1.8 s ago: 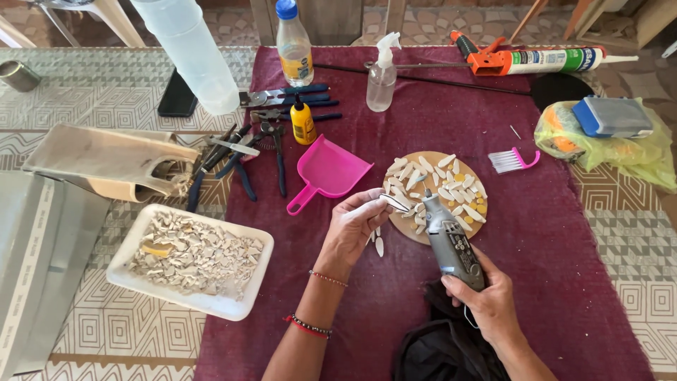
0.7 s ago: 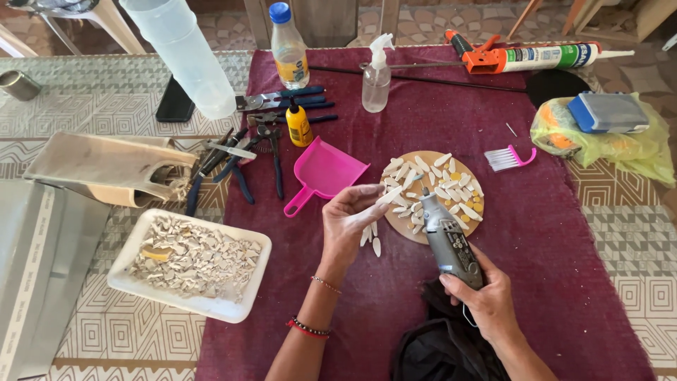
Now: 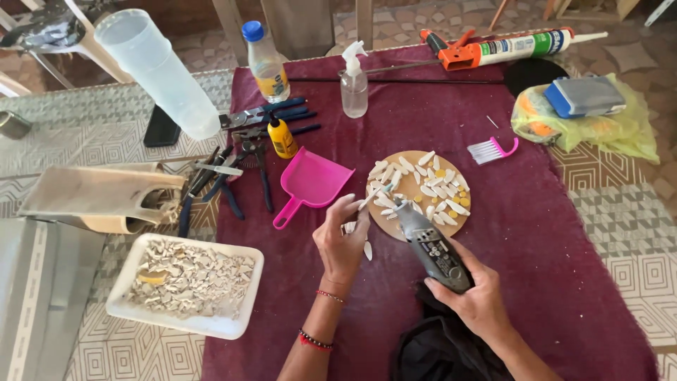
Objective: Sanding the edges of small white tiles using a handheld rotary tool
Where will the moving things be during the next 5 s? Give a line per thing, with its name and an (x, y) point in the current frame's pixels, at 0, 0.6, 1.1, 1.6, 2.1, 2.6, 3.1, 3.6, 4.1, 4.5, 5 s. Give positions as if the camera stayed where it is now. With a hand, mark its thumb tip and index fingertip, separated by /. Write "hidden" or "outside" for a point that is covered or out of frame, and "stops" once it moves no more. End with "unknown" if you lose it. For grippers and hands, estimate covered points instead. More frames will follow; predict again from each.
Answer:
gray handheld rotary tool: (432, 249) (426, 255) (441, 245) (438, 246) (425, 253) (420, 259) stops
small white petal-shaped tile: (369, 198) (374, 203) (378, 204) (355, 194) (357, 202) (353, 202) (355, 203) (357, 204) (360, 207) (358, 206) (351, 202)
left hand: (363, 209)/(352, 199) (370, 212)/(348, 204) (375, 210)/(358, 197) (348, 198)/(345, 196) (355, 202)/(353, 189) (350, 201)/(349, 186) (353, 204)/(352, 188) (356, 206)/(354, 189) (358, 207)/(358, 191) (356, 207)/(355, 191) (348, 203)/(346, 190)
right hand: (429, 282)/(445, 241) (426, 290)/(439, 244) (437, 279)/(450, 238) (436, 280)/(443, 243) (428, 290)/(434, 250) (422, 295)/(426, 249) stops

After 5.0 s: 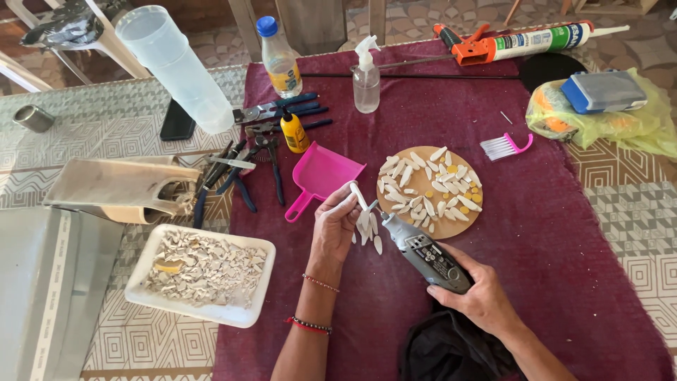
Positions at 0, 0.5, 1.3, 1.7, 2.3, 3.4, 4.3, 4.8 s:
gray handheld rotary tool: (426, 255) (427, 254) (431, 250) (432, 249) (434, 247) stops
small white petal-shaped tile: (360, 197) (363, 198) (372, 204) (375, 206) stops
left hand: (356, 197)/(355, 185) (361, 199)/(359, 186) (369, 203)/(366, 194) (373, 204)/(370, 198) (377, 207)/(374, 202) stops

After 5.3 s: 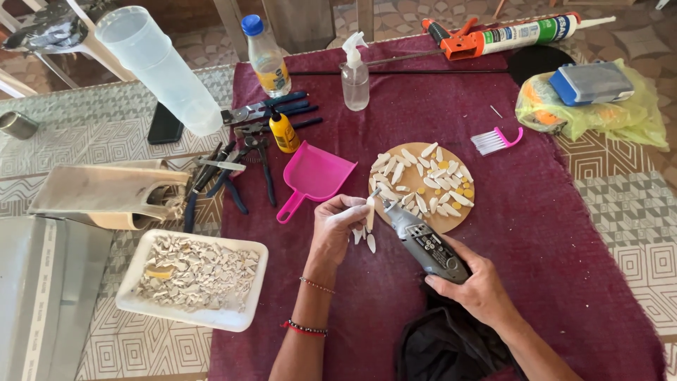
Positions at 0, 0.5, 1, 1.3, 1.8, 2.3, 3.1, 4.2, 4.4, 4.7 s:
small white petal-shaped tile: (370, 213) (369, 212) (369, 212) (369, 212) (366, 208) (357, 197) (374, 192) stops
left hand: (370, 208)/(364, 207) (369, 208)/(363, 207) (369, 209)/(362, 209) (368, 208)/(361, 208) (365, 206)/(360, 204) (353, 193)/(355, 195) (371, 202)/(367, 199) stops

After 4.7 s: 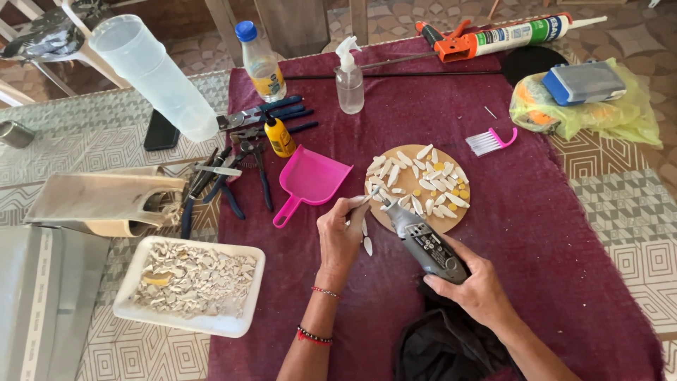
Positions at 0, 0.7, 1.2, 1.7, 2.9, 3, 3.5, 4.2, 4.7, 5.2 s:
left hand: (368, 205)/(364, 203) (365, 201)/(365, 195) (367, 205)/(342, 209) (366, 206)/(345, 212) (367, 206)/(345, 215) (367, 205)/(346, 215) (365, 204)/(345, 215) (365, 204)/(343, 213) (364, 204)/(344, 206) (367, 203)/(362, 194)

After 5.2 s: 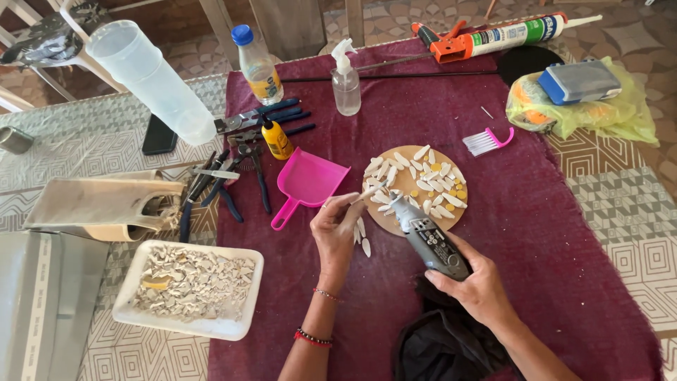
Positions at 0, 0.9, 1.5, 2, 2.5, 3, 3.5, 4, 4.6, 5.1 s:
gray handheld rotary tool: (429, 240) (428, 242) (424, 247) (426, 244) (429, 242) (429, 243) (432, 240) (421, 249) stops
left hand: (365, 204)/(359, 195) (364, 205)/(356, 209) (365, 205)/(359, 212) (366, 205)/(359, 212) (367, 205)/(360, 213) (369, 205)/(360, 213) (365, 206)/(355, 210) stops

